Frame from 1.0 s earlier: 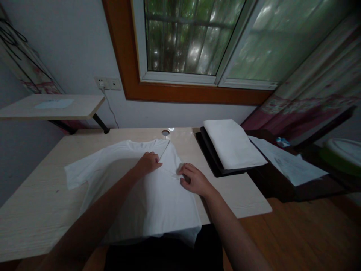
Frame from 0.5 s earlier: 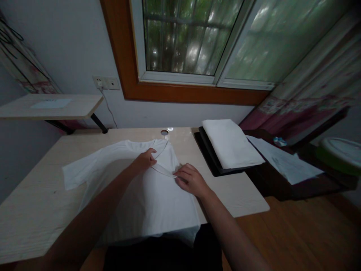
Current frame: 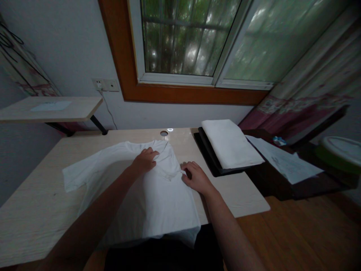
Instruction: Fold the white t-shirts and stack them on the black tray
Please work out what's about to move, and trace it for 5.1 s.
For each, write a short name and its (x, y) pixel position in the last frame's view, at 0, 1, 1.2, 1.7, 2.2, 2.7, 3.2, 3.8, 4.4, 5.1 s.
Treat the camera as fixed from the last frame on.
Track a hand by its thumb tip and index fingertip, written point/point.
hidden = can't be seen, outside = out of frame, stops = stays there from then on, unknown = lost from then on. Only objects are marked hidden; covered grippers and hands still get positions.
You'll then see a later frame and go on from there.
left hand: (153, 162)/(159, 155) (165, 150)/(167, 141) (172, 154)/(177, 151) (173, 155)/(176, 146) (176, 161)/(178, 153) (171, 155)/(172, 146) (177, 168)/(181, 158) (163, 161)/(167, 152) (140, 162)/(138, 151) (136, 158)/(132, 149)
right hand: (186, 176)/(183, 171) (188, 172)/(183, 168) (184, 174)/(177, 171) (180, 178)/(179, 181) (183, 170)/(182, 173) (181, 174)/(180, 176) (181, 171)/(182, 176) (181, 175)/(180, 177) (155, 163)/(159, 150) (159, 158)/(165, 148)

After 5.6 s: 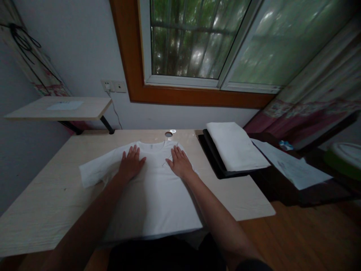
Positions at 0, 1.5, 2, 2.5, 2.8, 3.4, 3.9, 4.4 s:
left hand: (144, 158)/(140, 149) (144, 149)/(140, 141) (140, 152)/(139, 144) stops
right hand: (167, 160)/(172, 149) (168, 149)/(171, 141) (168, 149)/(170, 142) (169, 149)/(170, 143) (172, 149)/(170, 145) (172, 149)/(171, 145) (170, 149)/(171, 142) (169, 149)/(172, 141)

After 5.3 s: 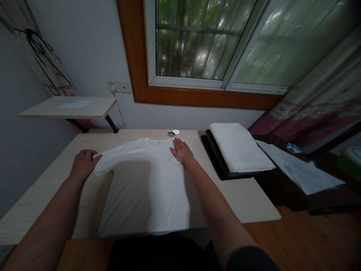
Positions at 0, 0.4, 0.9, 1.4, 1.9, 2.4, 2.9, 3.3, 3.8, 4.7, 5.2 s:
left hand: (101, 156)/(97, 153) (101, 151)/(96, 152) (121, 142)/(117, 130) (123, 164)/(125, 154) (121, 173)/(121, 165) (118, 173)/(120, 165) (119, 175)/(124, 170) (119, 174)/(123, 170) (119, 173)/(123, 169) (127, 170)/(131, 163) (148, 151)/(144, 144)
right hand: (171, 148)/(174, 141) (172, 148)/(174, 141) (172, 149)/(174, 141) (172, 148)/(174, 141) (167, 152)/(167, 148) (149, 160)/(147, 153) (152, 159)/(152, 152) (134, 177)/(136, 172) (134, 177)/(135, 175) (182, 159)/(180, 154) (185, 162)/(184, 154)

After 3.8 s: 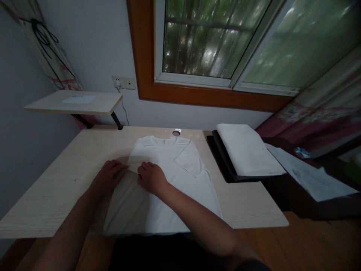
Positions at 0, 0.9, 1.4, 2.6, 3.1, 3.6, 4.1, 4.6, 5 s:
white t-shirt: (161, 183) (162, 182) (162, 182) (164, 176) stops
left hand: (124, 172)/(127, 168) (132, 169)/(136, 162) (153, 150)/(149, 142) (154, 140)/(150, 133) (154, 140)/(150, 132) unknown
right hand: (139, 176)/(140, 174) (189, 159)/(186, 154) (190, 162)/(190, 154) (178, 141)/(181, 135) (178, 141)/(181, 135) (181, 142)/(182, 136) (190, 156)/(189, 149) unknown

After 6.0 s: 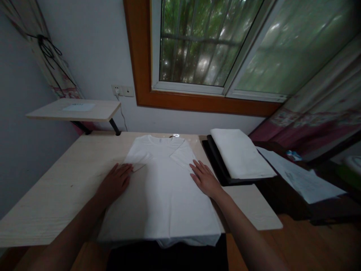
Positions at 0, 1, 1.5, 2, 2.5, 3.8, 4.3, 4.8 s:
white t-shirt: (161, 182) (160, 182) (161, 181) (162, 178) stops
left hand: (129, 178)/(134, 169) (120, 183)/(125, 172) (126, 173)/(130, 165) (133, 164)/(135, 156) (135, 157)/(134, 148) (145, 176)/(147, 167) (149, 169)/(151, 160) (134, 176)/(135, 165)
right hand: (192, 176)/(190, 166) (184, 167)/(181, 159) (189, 168)/(187, 159) (191, 162)/(190, 155) (188, 152)/(187, 145) (176, 167)/(175, 157) (170, 167)/(172, 158) (193, 174)/(194, 164)

